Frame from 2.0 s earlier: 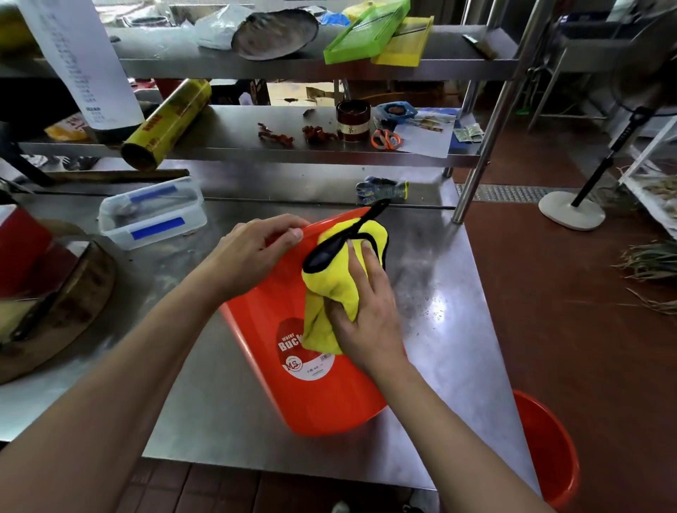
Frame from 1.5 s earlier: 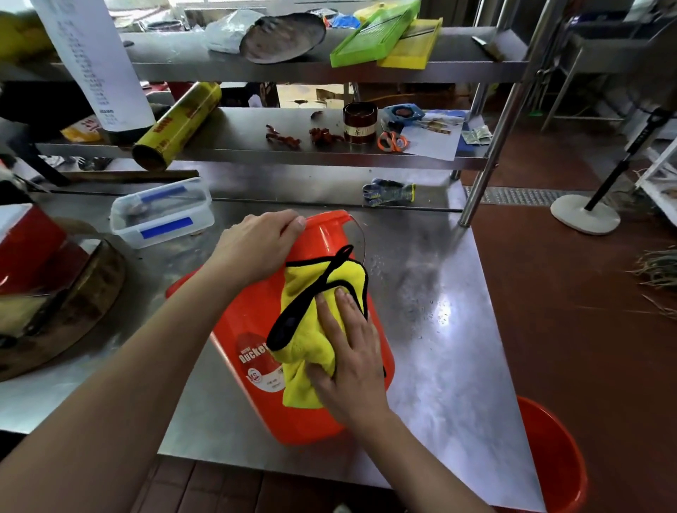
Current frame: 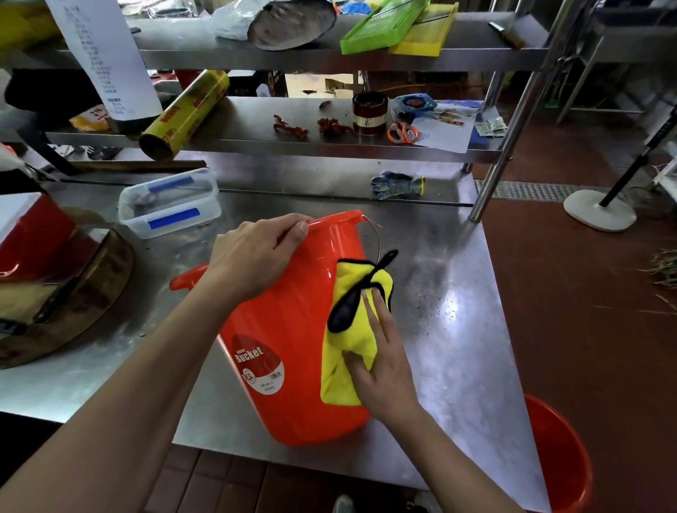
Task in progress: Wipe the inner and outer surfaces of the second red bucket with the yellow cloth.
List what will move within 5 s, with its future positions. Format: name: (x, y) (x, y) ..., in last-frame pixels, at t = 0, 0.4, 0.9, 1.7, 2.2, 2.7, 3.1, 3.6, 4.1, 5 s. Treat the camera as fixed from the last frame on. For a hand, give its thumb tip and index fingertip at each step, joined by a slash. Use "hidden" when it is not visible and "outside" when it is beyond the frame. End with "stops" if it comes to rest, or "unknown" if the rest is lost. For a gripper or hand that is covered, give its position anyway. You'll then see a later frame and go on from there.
red plastic bucket: (294, 323) (285, 329) (286, 327) (284, 342) (288, 340) (275, 345) (288, 342) (322, 284) (315, 273) (321, 268)
yellow cloth with black trim: (353, 326) (322, 282) (370, 339) (336, 293) (370, 346) (356, 359) (362, 360) (379, 351) (391, 365) (436, 351)
left hand: (304, 219)/(312, 214) (286, 222)/(294, 218) (274, 226)/(283, 218) (281, 245)/(289, 234) (277, 242)/(286, 238) (291, 228)/(272, 250) (316, 246)/(303, 246) (324, 291)/(322, 280) (292, 323)/(289, 316) (375, 324)/(374, 323)
right hand: (347, 345)/(366, 286) (320, 303)/(332, 244) (369, 345)/(373, 312) (337, 303)/(354, 255) (371, 355)/(376, 323) (358, 371)/(373, 327) (367, 371)/(376, 334) (385, 361)/(386, 332) (401, 377)/(401, 348) (450, 362)/(443, 333)

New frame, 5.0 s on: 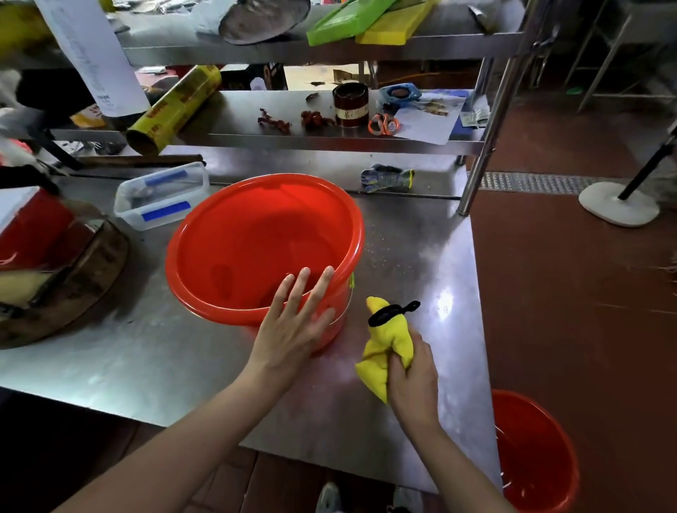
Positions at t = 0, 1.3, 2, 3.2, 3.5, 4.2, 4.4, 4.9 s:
red plastic bucket: (270, 259) (274, 261) (278, 268) (277, 272) (276, 270) (280, 274) (273, 269) (264, 272)
yellow cloth with black trim: (386, 344) (373, 330) (376, 316) (326, 281) (344, 297) (306, 257) (320, 287) (302, 305)
left hand: (319, 316)/(324, 315) (247, 303)/(236, 267) (274, 266)/(266, 262) (241, 220)/(250, 209) (239, 216)/(249, 206) (241, 225)/(251, 214) (219, 228)/(234, 222) (257, 179)/(260, 186)
right hand: (396, 355)/(396, 327) (385, 339)/(381, 307) (389, 325)/(389, 291) (315, 309)/(324, 259) (334, 322)/(339, 272) (283, 278)/(297, 236) (301, 313)/(309, 271) (286, 327)/(284, 292)

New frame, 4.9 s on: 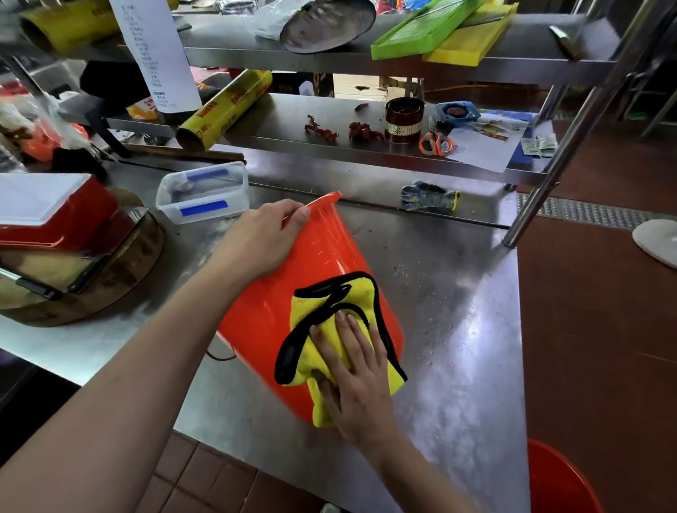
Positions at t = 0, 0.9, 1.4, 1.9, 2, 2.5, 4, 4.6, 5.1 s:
red plastic bucket: (301, 301) (293, 318) (292, 320) (292, 317) (291, 317) (287, 322) (287, 324) (305, 317) (311, 322)
yellow cloth with black trim: (336, 341) (328, 286) (335, 315) (363, 358) (358, 339) (322, 288) (353, 350) (370, 344) (345, 290)
left hand: (308, 204)/(308, 208) (302, 221)/(315, 202) (295, 227)/(308, 206) (292, 229)/(305, 208) (290, 228)/(303, 207) (278, 236)/(295, 214) (280, 244)/(287, 233) (291, 224)/(304, 227) (296, 233)/(311, 212)
right hand: (317, 362)/(320, 325) (298, 298)/(319, 250) (311, 331)/(330, 286) (346, 366)/(361, 323) (339, 348)/(357, 305) (301, 300)/(319, 253) (349, 358)/(356, 317) (355, 359)/(366, 317) (312, 301)/(335, 250)

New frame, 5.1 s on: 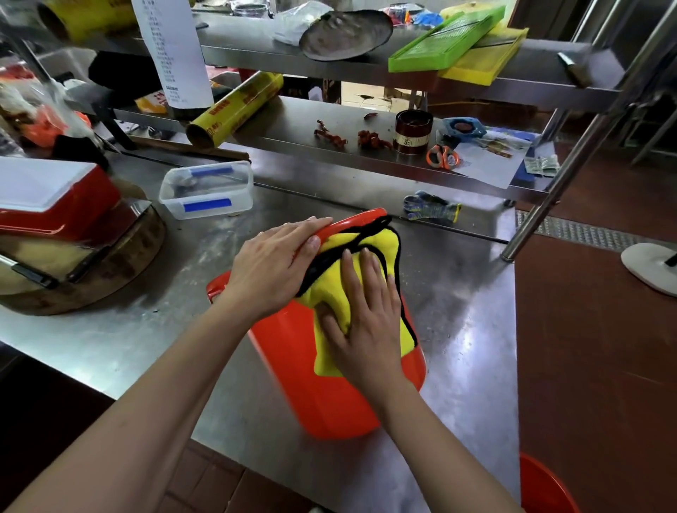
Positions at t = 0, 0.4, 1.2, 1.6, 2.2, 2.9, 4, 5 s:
red plastic bucket: (323, 324) (318, 321) (314, 321) (323, 331) (327, 337) (343, 345) (328, 357) (329, 355)
yellow cloth with black trim: (357, 294) (349, 300) (387, 346) (366, 286) (398, 348) (388, 301) (357, 308) (386, 349)
left hand: (314, 235)/(328, 216) (293, 233)/(306, 218) (295, 237)/(310, 220) (304, 239)/(317, 224) (293, 251)/(311, 235) (312, 260)/(333, 247) (329, 251)/(343, 228) (338, 253)/(349, 231)
right hand: (324, 303)/(349, 254) (325, 320)/(346, 268) (364, 349)/(386, 304) (343, 288)/(365, 244) (386, 362)/(401, 314) (373, 304)/(394, 258) (338, 317)/(357, 265) (369, 355)/(386, 303)

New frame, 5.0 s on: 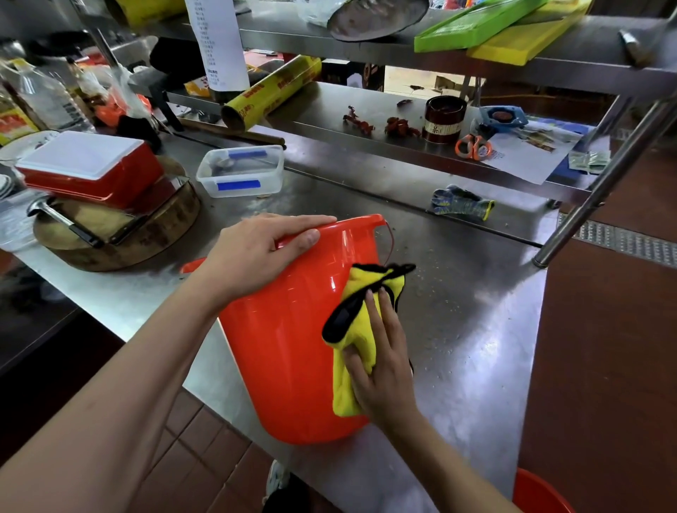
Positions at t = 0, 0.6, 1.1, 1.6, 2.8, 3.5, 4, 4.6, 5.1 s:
red plastic bucket: (298, 328) (292, 330) (296, 333) (277, 340) (280, 341) (316, 327) (283, 327) (299, 330) (302, 337)
yellow cloth with black trim: (365, 333) (352, 308) (378, 362) (358, 358) (341, 316) (386, 313) (362, 330) (383, 366) (365, 309)
left hand: (317, 228)/(334, 208) (305, 231)/(323, 212) (307, 242)/(325, 227) (321, 229)/(312, 247) (326, 241)/(317, 242) (320, 255)/(321, 259) (314, 220)/(304, 232) (317, 230)/(300, 256) (334, 239)/(319, 255)
right hand: (347, 337)/(371, 287) (339, 325)/(359, 273) (379, 365)/(396, 326) (358, 351)/(374, 315) (345, 306)/(361, 284) (399, 287)/(387, 290) (363, 324)/(381, 301) (392, 342)/(386, 335) (379, 283)/(375, 281)

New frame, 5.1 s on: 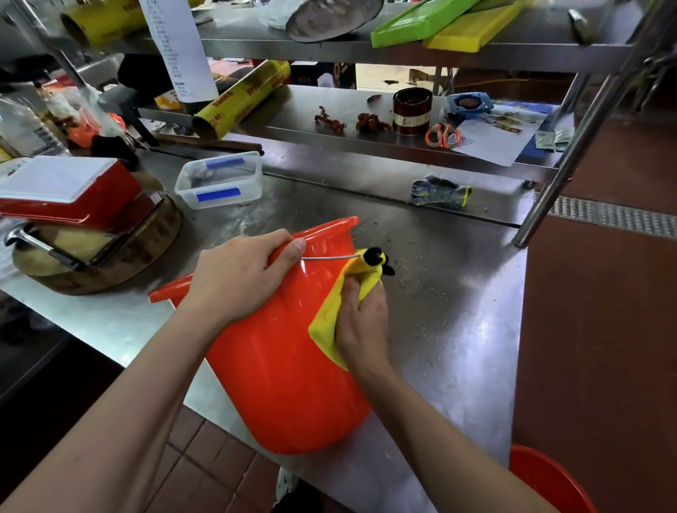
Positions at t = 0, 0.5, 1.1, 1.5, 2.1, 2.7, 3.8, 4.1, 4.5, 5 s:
red plastic bucket: (279, 336) (280, 338) (286, 337) (282, 332) (280, 339) (270, 331) (259, 334) stops
yellow cloth with black trim: (344, 304) (332, 281) (376, 342) (377, 374) (387, 388) (407, 380) (416, 447) (424, 433) (462, 413) (508, 377)
left hand: (301, 238)/(289, 255) (303, 244)/(280, 258) (324, 255)/(296, 262) (332, 279)/(296, 286) (335, 314)/(300, 313) (328, 367)/(301, 350) (396, 448)/(398, 428) (422, 435)/(433, 435) (492, 427)/(466, 387) (499, 354)/(491, 329)
right hand: (354, 277)/(352, 276) (341, 258)/(346, 252) (383, 322)/(376, 317) (385, 343)/(375, 349) (395, 349)/(383, 363) (424, 349)/(408, 358) (462, 413)/(433, 409) (468, 415)/(464, 390) (512, 394)/(465, 388) (552, 367)/(510, 374)

